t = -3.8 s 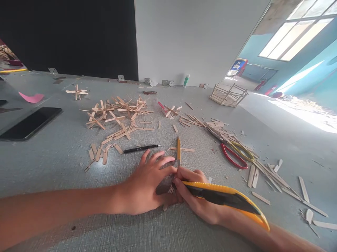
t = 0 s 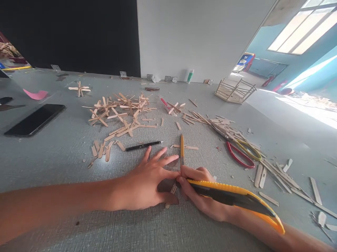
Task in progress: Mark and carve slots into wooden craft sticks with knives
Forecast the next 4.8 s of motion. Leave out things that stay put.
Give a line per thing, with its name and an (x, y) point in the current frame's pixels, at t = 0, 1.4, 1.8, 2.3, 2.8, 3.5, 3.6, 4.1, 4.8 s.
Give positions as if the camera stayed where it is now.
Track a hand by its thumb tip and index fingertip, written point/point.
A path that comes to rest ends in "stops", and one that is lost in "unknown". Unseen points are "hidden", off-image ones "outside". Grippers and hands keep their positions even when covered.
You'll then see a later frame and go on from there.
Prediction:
large yellow utility knife: (234, 197) (212, 149) stops
slim yellow craft knife: (182, 148) (179, 142) (189, 154) (199, 175) (209, 162) (179, 166) stops
craft stick with marked slot: (174, 189) (182, 160) (182, 163) (179, 157) (179, 157) (170, 159) stops
left hand: (174, 202)/(188, 184) (183, 174)/(174, 190) (189, 175)/(175, 196) (183, 170)/(173, 185) (181, 170)/(172, 185) (168, 162)/(163, 175) (167, 162)/(163, 176) (168, 161)/(165, 171) (168, 162)/(158, 177)
right hand: (178, 177)/(188, 193) (195, 156)/(184, 142) (196, 160)/(185, 156) (193, 167)/(196, 173) (206, 164)/(199, 148) (194, 185)/(184, 164) (195, 185)/(184, 163) (194, 186)/(184, 164) (191, 183)/(181, 165)

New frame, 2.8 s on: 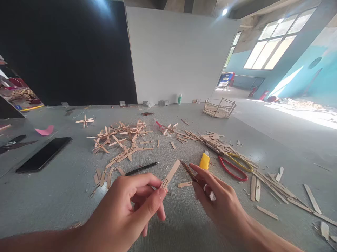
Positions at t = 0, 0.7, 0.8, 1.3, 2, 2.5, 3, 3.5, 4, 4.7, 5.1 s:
slim yellow craft knife: (197, 180) (173, 186) (173, 184) (172, 184) (172, 185) (178, 198) (177, 195) (177, 196) (175, 193) (173, 189) (173, 186)
craft stick with marked slot: (168, 178) (166, 180) (167, 179) (166, 180) (166, 180) (172, 193) (171, 196) (172, 194) (167, 184) (168, 184) (169, 180)
left hand: (169, 189)/(165, 205) (164, 183)/(161, 198) (164, 184)/(162, 199) (164, 183)/(163, 194) (165, 184)/(156, 200) (167, 195)/(156, 209) (165, 198)/(156, 210) (166, 198)/(158, 211) (165, 188)/(156, 204) (164, 189)/(158, 205) (164, 186)/(154, 201)
right hand: (197, 182)/(190, 167) (191, 205)/(178, 184) (191, 205)/(178, 183) (191, 206)/(179, 184) (190, 203)/(177, 185) (194, 212)/(178, 200) (184, 192)/(177, 193) (187, 200)/(176, 197) (193, 209)/(171, 191) (195, 205)/(173, 186) (205, 208)/(175, 183)

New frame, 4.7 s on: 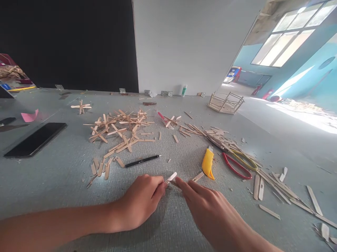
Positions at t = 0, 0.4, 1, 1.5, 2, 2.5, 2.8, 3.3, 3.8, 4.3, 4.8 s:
slim yellow craft knife: (175, 184) (175, 182) (176, 183) (183, 186) (178, 191) (182, 185) (178, 192) (197, 193) (206, 189) (209, 189) (210, 177)
craft stick with marked slot: (170, 178) (171, 175) (167, 173) (170, 179) (169, 179) (168, 179) (168, 180) (167, 172) (174, 174) stops
left hand: (165, 182)/(158, 198) (166, 180)/(155, 195) (164, 177)/(156, 195) (164, 183)/(155, 197) (165, 183)/(156, 197) (164, 182)/(156, 196) (165, 182)/(155, 196) (165, 174)/(159, 191) (168, 181)/(163, 205) (170, 182)/(165, 206) (171, 182)/(163, 205)
right hand: (197, 201)/(175, 180) (208, 204)/(177, 178) (195, 203)/(177, 184) (194, 187)/(182, 189) (192, 201)/(177, 196) (191, 183)/(180, 184) (194, 209)/(178, 195) (198, 197)/(188, 184) (208, 195)/(200, 178) (209, 192)/(199, 175) (211, 188)/(201, 176)

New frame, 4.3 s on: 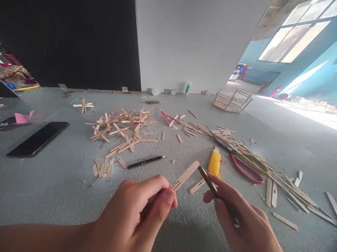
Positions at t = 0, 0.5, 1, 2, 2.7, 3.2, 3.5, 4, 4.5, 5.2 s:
large yellow utility knife: (214, 163) (214, 163) (214, 163) (250, 212) (239, 221) (242, 219) (240, 219) (240, 225) (240, 223) (240, 221)
slim yellow craft knife: (217, 194) (218, 181) (233, 158) (230, 171) stops
craft stick with marked slot: (181, 180) (179, 180) (176, 224) (175, 217) (173, 205) (175, 210) stops
left hand: (177, 189)/(171, 215) (177, 188)/(169, 213) (167, 219)/(168, 225) (173, 230)/(186, 206) (181, 214)/(177, 180) (175, 229)/(187, 197) (175, 229)/(188, 197) (180, 241)/(194, 201) (183, 238)/(186, 208) (183, 241)/(189, 207)
right hand: (218, 198)/(207, 179) (220, 194)/(209, 180) (240, 171)/(229, 162) (198, 203)/(190, 205) (182, 204)/(186, 211) (182, 199)/(192, 215) (182, 199)/(191, 214) (180, 201)/(191, 216) unknown

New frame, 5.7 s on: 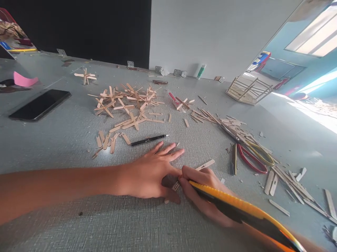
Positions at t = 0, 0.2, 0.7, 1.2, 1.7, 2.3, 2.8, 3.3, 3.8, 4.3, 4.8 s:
large yellow utility knife: (243, 211) (244, 209) (247, 205) (245, 204) (244, 211) (255, 206) (238, 203) (201, 163) (200, 128) stops
slim yellow craft knife: (235, 159) (235, 159) (235, 159) (235, 159) (235, 159) (235, 159) (235, 159) (235, 159) (232, 146) (199, 157) (209, 148)
craft stick with marked slot: (175, 186) (175, 186) (176, 186) (176, 186) (175, 187) (175, 185) (176, 184) (172, 168) (168, 168) (173, 167) (171, 152)
left hand: (182, 205)/(177, 191) (182, 203)/(178, 191) (181, 202)/(178, 191) (183, 207)/(186, 189) (179, 198)/(182, 191) (181, 202)/(194, 183) (179, 205)/(190, 164) (170, 186)/(172, 166) (158, 164)/(158, 169) (164, 178)/(162, 179) (170, 160)/(165, 157)
right hand: (179, 180)/(192, 193) (179, 180)/(192, 192) (181, 177)/(193, 193) (181, 177)/(190, 192) (181, 178)/(192, 194) (185, 177)/(193, 193) (198, 165)/(202, 151) (209, 154)/(218, 131) (223, 154)/(227, 147) (206, 161)/(194, 158) (211, 151)/(200, 143)

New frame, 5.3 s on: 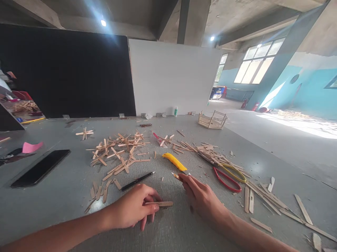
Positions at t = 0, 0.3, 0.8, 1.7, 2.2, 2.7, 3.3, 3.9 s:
slim yellow craft knife: (180, 178) (189, 181) (172, 197) (168, 196) (165, 191) (162, 186) (171, 196) (175, 198)
craft stick with marked slot: (159, 204) (158, 186) (162, 188) (163, 189) (161, 190) (159, 186) (161, 186) (164, 188)
left hand: (164, 208)/(160, 209) (162, 187)/(159, 201) (160, 192)/(159, 214) (161, 192)/(159, 214) (161, 193)/(157, 212) (162, 191)/(157, 208) (159, 191)/(158, 206) (161, 193)/(159, 210)
right hand: (186, 184)/(178, 178) (193, 190)/(185, 174) (190, 216)/(175, 195) (183, 214)/(171, 193) (169, 191)/(163, 195) (166, 185)/(163, 190) (185, 206)/(166, 189) (192, 208)/(175, 199)

